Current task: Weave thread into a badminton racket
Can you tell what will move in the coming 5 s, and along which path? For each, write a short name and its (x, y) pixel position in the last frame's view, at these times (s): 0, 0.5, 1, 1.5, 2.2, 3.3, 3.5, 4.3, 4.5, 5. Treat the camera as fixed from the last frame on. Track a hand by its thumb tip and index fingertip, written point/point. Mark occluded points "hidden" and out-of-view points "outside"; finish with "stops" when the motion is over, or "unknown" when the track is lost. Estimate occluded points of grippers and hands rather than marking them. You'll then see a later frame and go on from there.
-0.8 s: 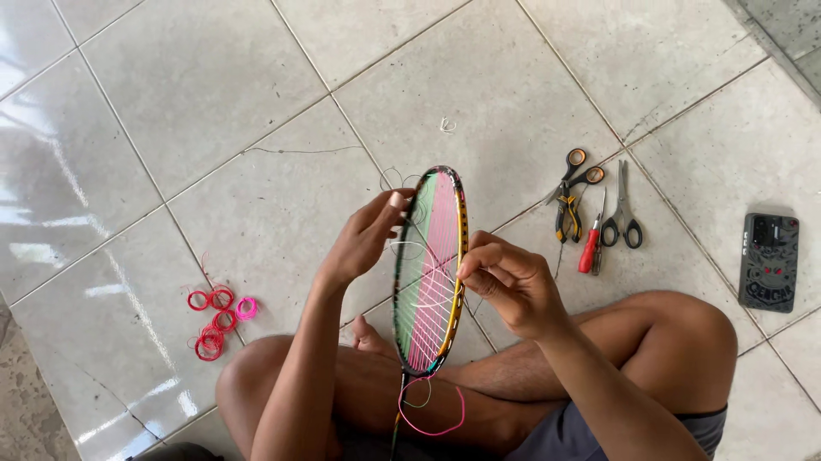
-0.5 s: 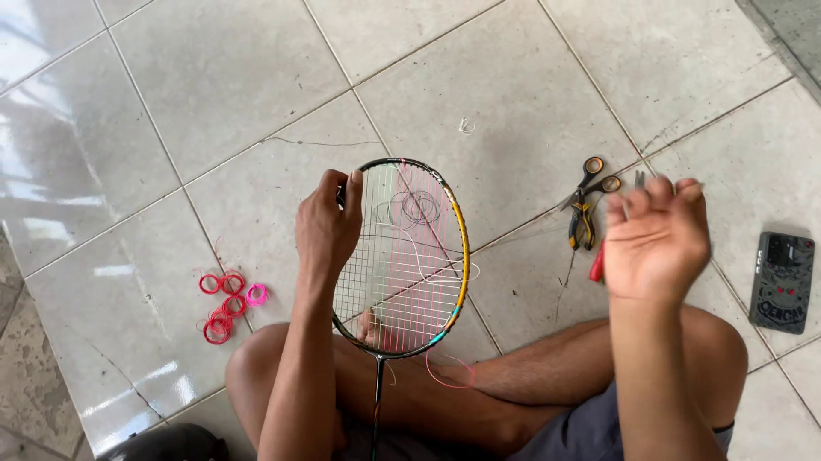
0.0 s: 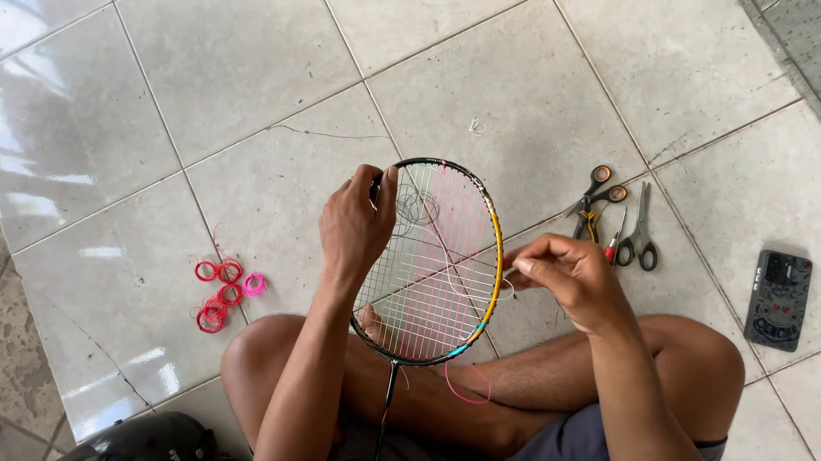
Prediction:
badminton racket: (423, 264) (428, 268) (431, 271) (434, 273) (453, 286) (480, 304) (486, 306) (494, 312) (495, 312) (504, 318)
black string: (416, 210) (416, 210) (416, 210) (416, 210) (404, 201) (424, 212) (426, 212) (432, 213) stops
left hand: (392, 172)/(385, 187) (395, 174)/(387, 189) (402, 179)/(392, 190) (403, 190)/(393, 189) (415, 214)/(424, 201) (459, 234)/(472, 223) (461, 235)/(476, 223) (467, 244)/(481, 225) (466, 245)/(479, 222) (477, 251)/(492, 227)
right hand: (519, 257)/(513, 258) (515, 270)/(514, 273) (509, 270)/(506, 251) (493, 267)/(494, 241) (511, 265)/(506, 228) (518, 249)/(517, 210) (521, 249)/(517, 209) (518, 246)/(517, 196) (520, 247)/(515, 200) (522, 248)/(513, 208)

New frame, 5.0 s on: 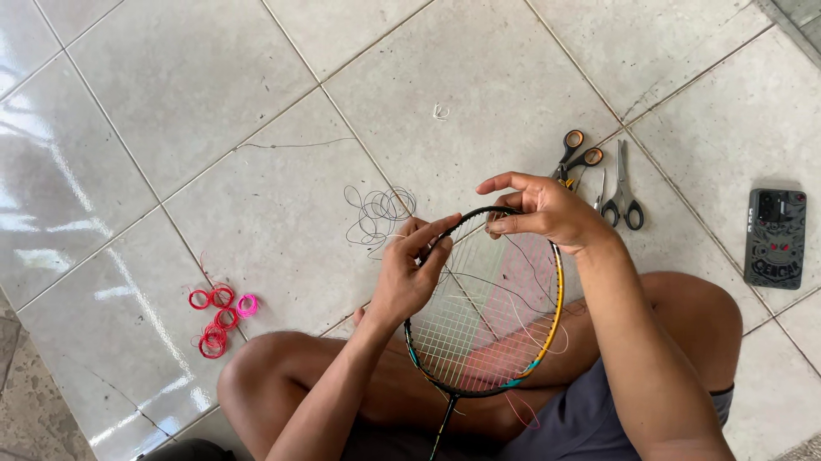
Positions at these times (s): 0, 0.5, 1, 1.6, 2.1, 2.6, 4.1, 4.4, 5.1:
badminton racket: (484, 303) (486, 308) (493, 315) (510, 269) (502, 265) (503, 268) (413, 268) (404, 265) (397, 267)
black string: (380, 215) (377, 215) (378, 215) (377, 214) (376, 213) (376, 214) (447, 240) (460, 243) (453, 241)
left hand: (445, 242)/(456, 215) (455, 246)/(469, 220) (467, 259)/(476, 240) (460, 270)/(464, 240) (459, 270)/(464, 223) (461, 274)/(469, 223) (397, 173)/(392, 177) (378, 171)/(373, 181) (364, 172)/(358, 182)
right hand: (492, 230)/(478, 191) (485, 235)/(473, 201) (479, 255)/(463, 225) (488, 202)/(491, 198) (487, 218)/(484, 209) (482, 229)/(482, 231) (504, 224)/(499, 230) (557, 190)/(553, 196) (552, 202)/(547, 158)

